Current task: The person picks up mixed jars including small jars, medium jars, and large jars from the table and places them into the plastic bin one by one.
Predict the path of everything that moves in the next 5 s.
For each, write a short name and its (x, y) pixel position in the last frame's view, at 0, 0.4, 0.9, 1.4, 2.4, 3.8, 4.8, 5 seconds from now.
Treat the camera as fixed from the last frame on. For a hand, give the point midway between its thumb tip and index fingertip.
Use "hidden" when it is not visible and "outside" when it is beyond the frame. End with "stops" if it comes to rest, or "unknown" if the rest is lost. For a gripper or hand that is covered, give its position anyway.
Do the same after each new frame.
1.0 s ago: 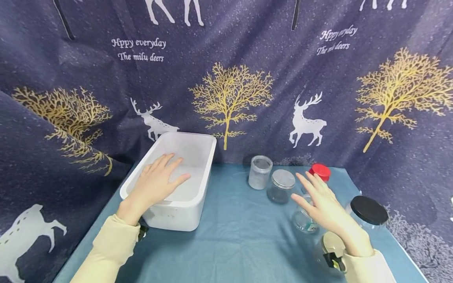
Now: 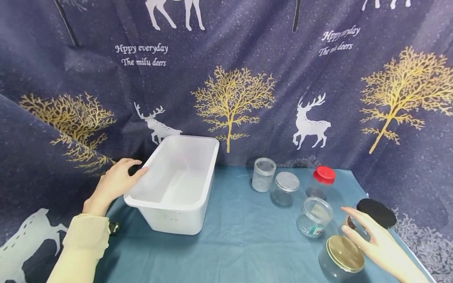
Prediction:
clear jar with gold lid: (340, 259) (340, 259) (340, 259) (340, 258) (338, 247) (261, 187) (186, 168) (179, 173)
left hand: (141, 165) (136, 172) (134, 177) (133, 179) stops
right hand: (342, 219) (354, 230) (351, 244) (344, 251) (341, 244) (258, 188) (182, 168) (173, 173)

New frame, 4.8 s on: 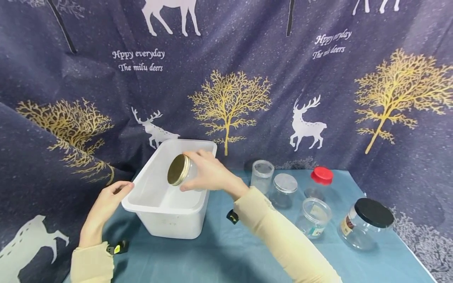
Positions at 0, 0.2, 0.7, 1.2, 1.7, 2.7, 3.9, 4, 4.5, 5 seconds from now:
clear jar with gold lid: (184, 171) (177, 176) (167, 190) (168, 195) (169, 198) (171, 206) stops
right hand: (180, 171) (171, 176) (157, 190) (160, 196) (159, 197) (217, 175) (340, 179) (352, 181) (394, 203) (390, 218)

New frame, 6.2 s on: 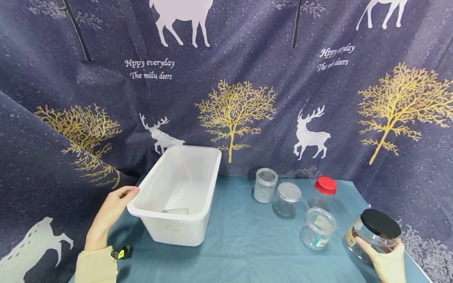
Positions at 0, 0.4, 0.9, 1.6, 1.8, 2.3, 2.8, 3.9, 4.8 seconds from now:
large clear jar with black lid: (372, 236) (373, 233) (372, 214) (341, 182) (318, 174) (274, 170) (233, 167) (176, 180) (178, 195)
right hand: (368, 233) (371, 229) (370, 213) (342, 185) (320, 179) (278, 173) (236, 168) (175, 181) (175, 194)

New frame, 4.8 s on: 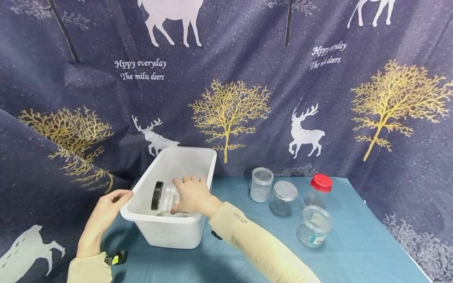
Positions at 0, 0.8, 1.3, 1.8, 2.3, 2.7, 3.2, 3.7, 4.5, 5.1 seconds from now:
large clear jar with black lid: (172, 197) (171, 199) (186, 184) stops
right hand: (169, 197) (167, 197) (175, 184) (203, 170) (240, 174) (275, 180) (313, 197) (330, 209) (321, 221) (318, 223)

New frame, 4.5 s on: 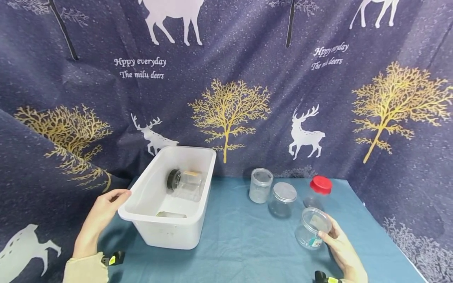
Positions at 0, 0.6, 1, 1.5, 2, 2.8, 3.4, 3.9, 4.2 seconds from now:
clear jar with teal label: (313, 229) (313, 228) (313, 226) (308, 215) (288, 206) (244, 205) (209, 196) (176, 184) (172, 178)
right hand: (320, 223) (317, 225) (318, 222) (311, 212) (291, 203) (244, 207) (206, 198) (173, 184) (169, 179)

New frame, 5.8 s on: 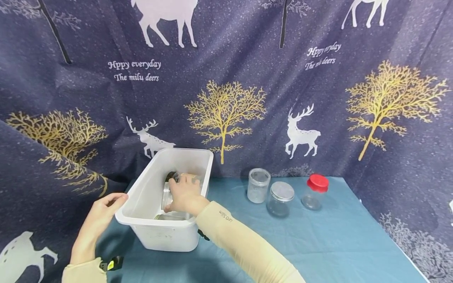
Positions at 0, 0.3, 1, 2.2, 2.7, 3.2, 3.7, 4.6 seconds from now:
clear jar with teal label: (175, 199) (174, 199) (182, 207) stops
right hand: (165, 197) (163, 196) (178, 179) (297, 172) (322, 177) (330, 178) (326, 188) (317, 187)

